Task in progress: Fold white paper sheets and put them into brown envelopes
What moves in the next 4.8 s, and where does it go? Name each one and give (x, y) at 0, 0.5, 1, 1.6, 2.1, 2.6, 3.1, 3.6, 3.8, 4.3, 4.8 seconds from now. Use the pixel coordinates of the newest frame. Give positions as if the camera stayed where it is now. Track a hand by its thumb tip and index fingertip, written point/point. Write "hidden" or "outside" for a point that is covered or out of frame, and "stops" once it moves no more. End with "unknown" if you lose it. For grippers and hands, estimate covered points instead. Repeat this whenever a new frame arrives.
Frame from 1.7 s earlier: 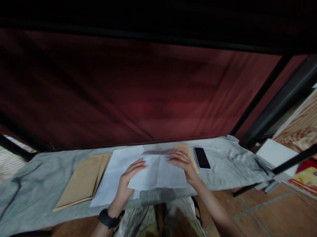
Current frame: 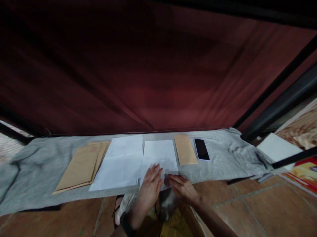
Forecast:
white paper sheet: (159, 162) (159, 164) (159, 161) (160, 153) stops
left hand: (160, 181)/(161, 170) (147, 194)/(154, 181) (147, 172)/(147, 172) (146, 153)/(145, 158) (146, 150)/(145, 150) (146, 148)/(144, 148) (147, 148)/(144, 148) (149, 152)/(148, 146) (160, 158)/(159, 151) (157, 161)/(156, 152) (158, 160)/(155, 152)
right hand: (174, 188)/(165, 182) (180, 187)/(171, 178) (177, 167)/(175, 168) (174, 150)/(173, 152) (174, 148)/(173, 150) (172, 147)/(174, 146) (162, 152)/(162, 145) (161, 154)/(162, 147) (162, 154)/(162, 147) (160, 153)/(160, 146) (160, 152)/(158, 146)

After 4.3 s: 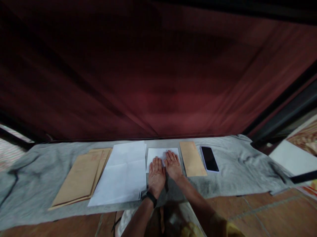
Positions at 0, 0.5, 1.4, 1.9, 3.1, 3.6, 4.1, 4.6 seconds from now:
white paper sheet: (163, 159) (163, 159) (164, 160) (163, 160) (166, 167) (166, 168) stops
left hand: (161, 170)/(161, 160) (162, 169)/(160, 160) (162, 159)/(156, 152) (164, 179)/(163, 168) (165, 188)/(164, 175) (168, 199)/(167, 186) (169, 200)/(170, 185) (169, 200)/(170, 185)
right hand: (165, 161)/(164, 154) (164, 160)/(163, 154) (168, 159)/(169, 151) (169, 158)/(169, 151) (175, 168)/(174, 173) (163, 186)/(157, 182) (158, 165)/(155, 160) (164, 170)/(160, 162)

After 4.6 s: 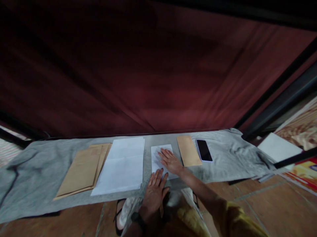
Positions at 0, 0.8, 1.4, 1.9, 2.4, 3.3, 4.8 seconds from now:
left hand: (167, 188)/(168, 175) (157, 181)/(161, 173) (154, 180)/(156, 178) (151, 166)/(152, 169) (156, 167)/(155, 160) (163, 170)/(162, 160) (160, 169)/(159, 159)
right hand: (161, 162)/(158, 154) (173, 182)/(170, 170) (175, 174)/(173, 175) (174, 164)/(173, 164) unknown

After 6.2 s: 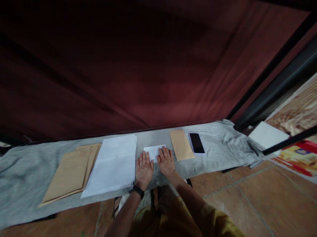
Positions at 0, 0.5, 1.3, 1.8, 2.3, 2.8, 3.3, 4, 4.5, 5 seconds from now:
white paper sheet: (155, 154) (155, 154) (154, 154) (155, 155) (155, 161) stops
left hand: (151, 162)/(147, 153) (151, 162)/(147, 153) (146, 157)/(145, 151) (142, 154)/(143, 152) (149, 160)/(148, 162) (147, 166)/(147, 164) (158, 161)/(153, 153) (153, 164)/(150, 154) (154, 165)/(153, 155) (155, 165)/(153, 155)
right hand: (158, 157)/(159, 149) (156, 156)/(158, 148) (161, 156)/(164, 148) (164, 155)/(160, 155) (163, 155)/(159, 150) (155, 164)/(154, 156) (157, 165)/(154, 156) (165, 165)/(166, 156) (159, 163)/(158, 155) (161, 161)/(162, 154)

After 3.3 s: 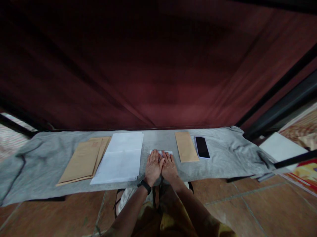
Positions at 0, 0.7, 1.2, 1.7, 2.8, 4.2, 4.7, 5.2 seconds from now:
left hand: (162, 160)/(158, 152) (157, 162)/(155, 152) (158, 163)/(157, 153) (159, 163)/(158, 153) (154, 165)/(150, 156) (157, 160)/(155, 153) (150, 153)/(150, 154) (154, 163)/(153, 166)
right hand: (161, 164)/(159, 155) (169, 165)/(171, 156) (163, 162)/(163, 154) (165, 160)/(166, 153) (163, 161)/(163, 153) (169, 153)/(165, 152) (171, 154)/(170, 155) unknown

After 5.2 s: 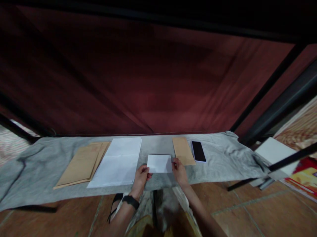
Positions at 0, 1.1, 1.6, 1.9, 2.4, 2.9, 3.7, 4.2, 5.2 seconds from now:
left hand: (152, 166)/(150, 169) (156, 169)/(152, 160) (152, 172)/(151, 163) (151, 166)/(149, 159) (148, 158)/(148, 158) (152, 160)/(149, 163) (152, 167)/(149, 166) (162, 166)/(159, 157) (160, 179)/(157, 167)

